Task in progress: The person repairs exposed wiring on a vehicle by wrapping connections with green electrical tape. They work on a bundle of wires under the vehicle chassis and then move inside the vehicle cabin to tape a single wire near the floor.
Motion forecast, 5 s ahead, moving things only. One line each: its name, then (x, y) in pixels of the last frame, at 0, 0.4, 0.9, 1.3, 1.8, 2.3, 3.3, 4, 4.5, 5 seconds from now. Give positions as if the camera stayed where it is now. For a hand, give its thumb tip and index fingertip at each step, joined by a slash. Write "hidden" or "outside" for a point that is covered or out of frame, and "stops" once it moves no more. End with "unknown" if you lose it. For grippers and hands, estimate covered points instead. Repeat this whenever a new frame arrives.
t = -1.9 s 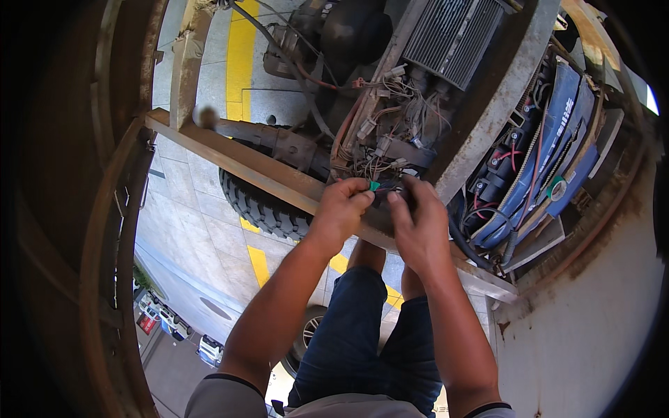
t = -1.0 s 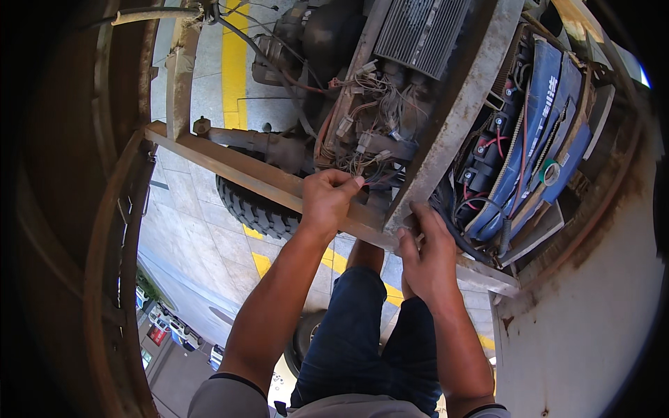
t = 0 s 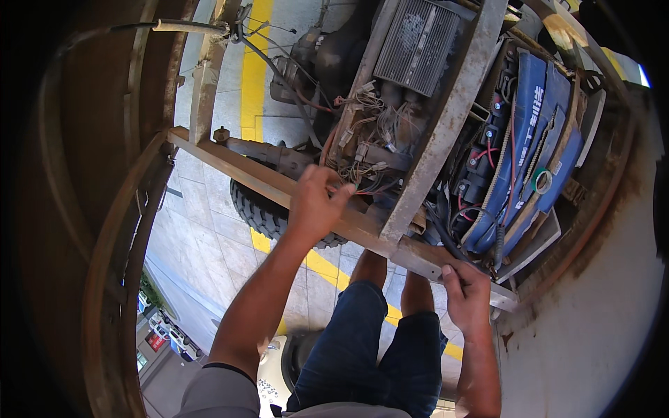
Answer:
roll of green electrical tape: (542, 182) (542, 182) (542, 182) (542, 182) (544, 180) (490, 237) (469, 254) stops
left hand: (343, 184)/(333, 177) (342, 207)/(328, 188) (334, 191)/(325, 184) (330, 195)/(323, 189) (344, 242)/(339, 229) (317, 148)/(308, 135) (345, 107)/(341, 90) (368, 98)/(379, 93) (367, 108)/(368, 101) (371, 109)/(368, 97)
right hand: (447, 269)/(444, 267) (441, 272)/(439, 270) (428, 274)/(428, 264) (429, 272)/(427, 267) (536, 192)/(542, 181) (486, 252)/(488, 246) (462, 271)/(464, 265) stops

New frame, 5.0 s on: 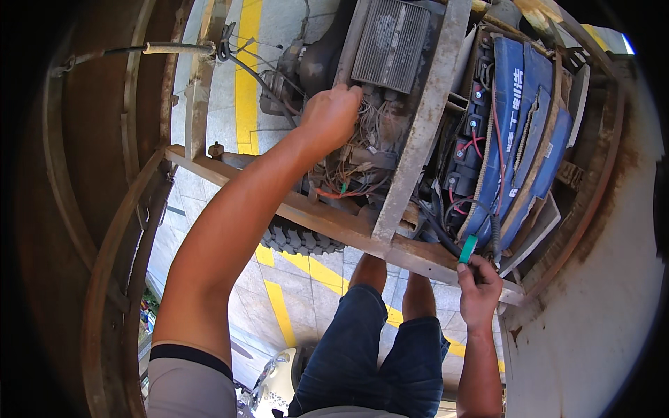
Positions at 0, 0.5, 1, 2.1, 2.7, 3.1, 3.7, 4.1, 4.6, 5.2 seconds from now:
roll of green electrical tape: (468, 249) (471, 252) (471, 253) (432, 320) (394, 392) (402, 404) outside outside (479, 417) (541, 402)
left hand: (355, 112)/(351, 101) (347, 165)/(335, 165) (346, 148)/(346, 147) (406, 337)/(406, 321) (389, 386)/(387, 382) (396, 399)/(394, 397) (426, 417)/(429, 416) outside outside/(471, 416) (532, 402)/(535, 399)
right hand: (461, 267)/(464, 261) (463, 270)/(466, 264) (463, 270)/(466, 264) (420, 328)/(425, 321) (399, 384)/(411, 375) (399, 397)/(408, 388) (428, 413)/(433, 408) (443, 416)/(445, 414) (476, 407)/(477, 406) (529, 397)/(535, 389)

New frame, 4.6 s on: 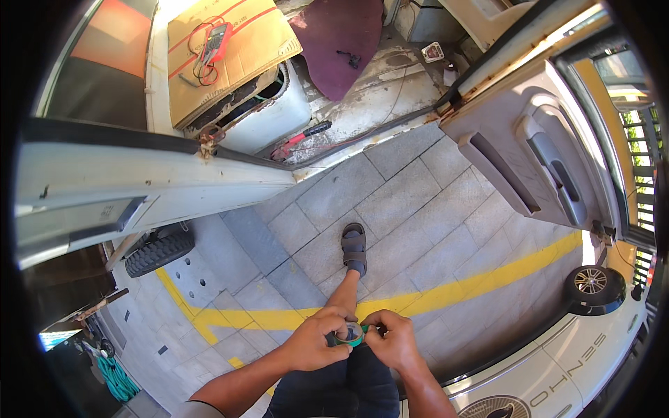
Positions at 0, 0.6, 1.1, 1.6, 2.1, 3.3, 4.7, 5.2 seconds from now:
roll of green electrical tape: (350, 333) (422, 164) (419, 100) (378, 74) (393, 106) hidden (388, 78) hidden
strip of green tape: hidden hidden hidden hidden hidden (422, 138) (425, 41) (433, 43)
long thin red wire: (391, 113) (391, 113) (391, 113) (391, 113) (391, 113) (391, 113) (409, 40) (413, 45)
left hand: (347, 351)/(337, 340) (429, 215)/(414, 203) (432, 124)/(418, 121) (380, 99)/(374, 93) (387, 121)/(392, 108) (399, 86)/(387, 79) (405, 45)/(404, 43) (403, 45)/(411, 46)
right hand: (370, 327)/(370, 323) (439, 222)/(420, 202) (438, 134)/(435, 136) (400, 111)/(388, 101) (399, 118)/(398, 117) (419, 137)/(414, 130) (442, 37)/(417, 34) (448, 41)/(423, 34)

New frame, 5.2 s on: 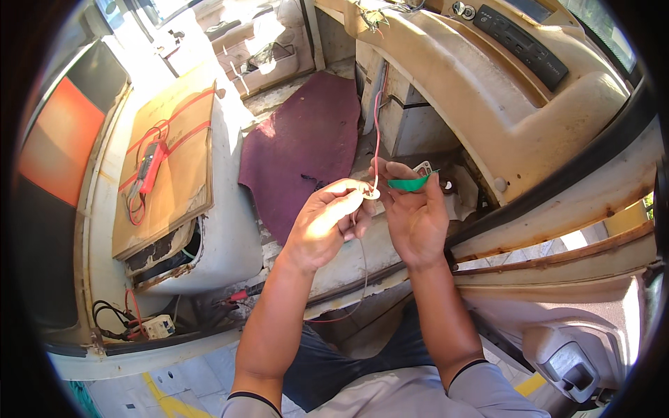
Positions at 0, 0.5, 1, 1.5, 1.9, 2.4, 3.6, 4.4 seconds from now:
strip of green tape: (409, 183) (403, 218) (403, 224) (384, 212) (400, 232) (387, 211) (387, 207) (404, 224)
long thin red wire: (374, 190) (376, 201) (388, 199) (375, 202) (378, 201) (374, 202) (374, 198) (361, 187)
left hand: (355, 196)/(371, 193) (366, 208)/(375, 202) (374, 216)/(384, 200) (373, 213)/(382, 199) (377, 211)/(381, 204) (372, 206)/(376, 200) (377, 203)/(381, 199) (374, 204)/(366, 193)
right hand: (435, 174)/(393, 168) (405, 221)/(400, 200) (388, 213)/(396, 197) (385, 213)/(388, 211) (395, 205)/(387, 213) (387, 212)/(394, 201) (388, 209)/(393, 207) (417, 190)/(396, 190)

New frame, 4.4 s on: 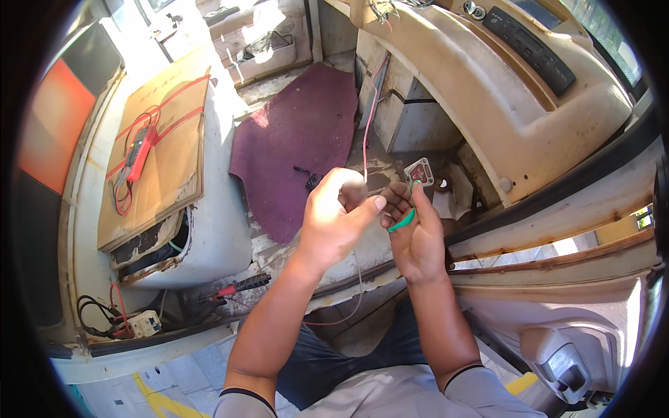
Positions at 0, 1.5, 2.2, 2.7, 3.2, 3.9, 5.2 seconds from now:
strip of green tape: (402, 220) (388, 214) (370, 204) (363, 212) (354, 215) (341, 210) (348, 206)
long thin red wire: (366, 180) (349, 199) (357, 198) (358, 204) (363, 200) (371, 203) (369, 202)
left hand: (373, 199)/(365, 187) (354, 208)/(345, 185) (351, 213)/(350, 207) (353, 219)/(350, 210) (360, 217)/(358, 210) (362, 221)/(343, 203) (366, 224)/(360, 214)
right hand: (418, 187)/(396, 186) (426, 216)/(373, 196) (375, 203)/(363, 203) (369, 210)/(357, 209) (360, 216)/(356, 211) (358, 209)/(362, 216) (361, 208)/(361, 220)

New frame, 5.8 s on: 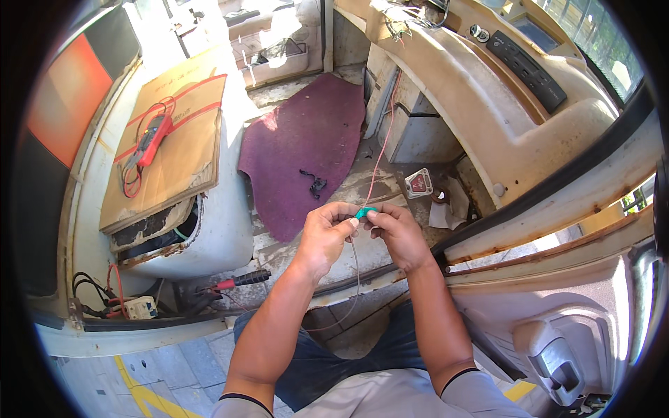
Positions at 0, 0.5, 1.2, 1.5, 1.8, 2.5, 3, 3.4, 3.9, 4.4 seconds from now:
long thin red wire: (366, 206) (373, 202) (365, 204) (368, 201) (368, 194) (376, 201) (384, 233) (379, 232) (364, 223) (366, 209)
left hand: (357, 222)/(360, 212) (358, 220)/(356, 218) (352, 219)/(356, 213) (352, 220)/(354, 213) (354, 217)/(357, 211) (378, 246)/(364, 224) (340, 281)/(341, 268) (357, 281)/(356, 267) (362, 282)/(359, 267) (364, 279)/(360, 267)
right hand: (373, 210)/(365, 213) (371, 206)/(366, 216) (367, 207)/(364, 214) (370, 201)/(364, 210) (367, 197)/(366, 208) (387, 137)/(390, 157) (403, 192)/(423, 176) (384, 211)/(402, 193) (372, 194)/(389, 178) (378, 193)/(388, 186)

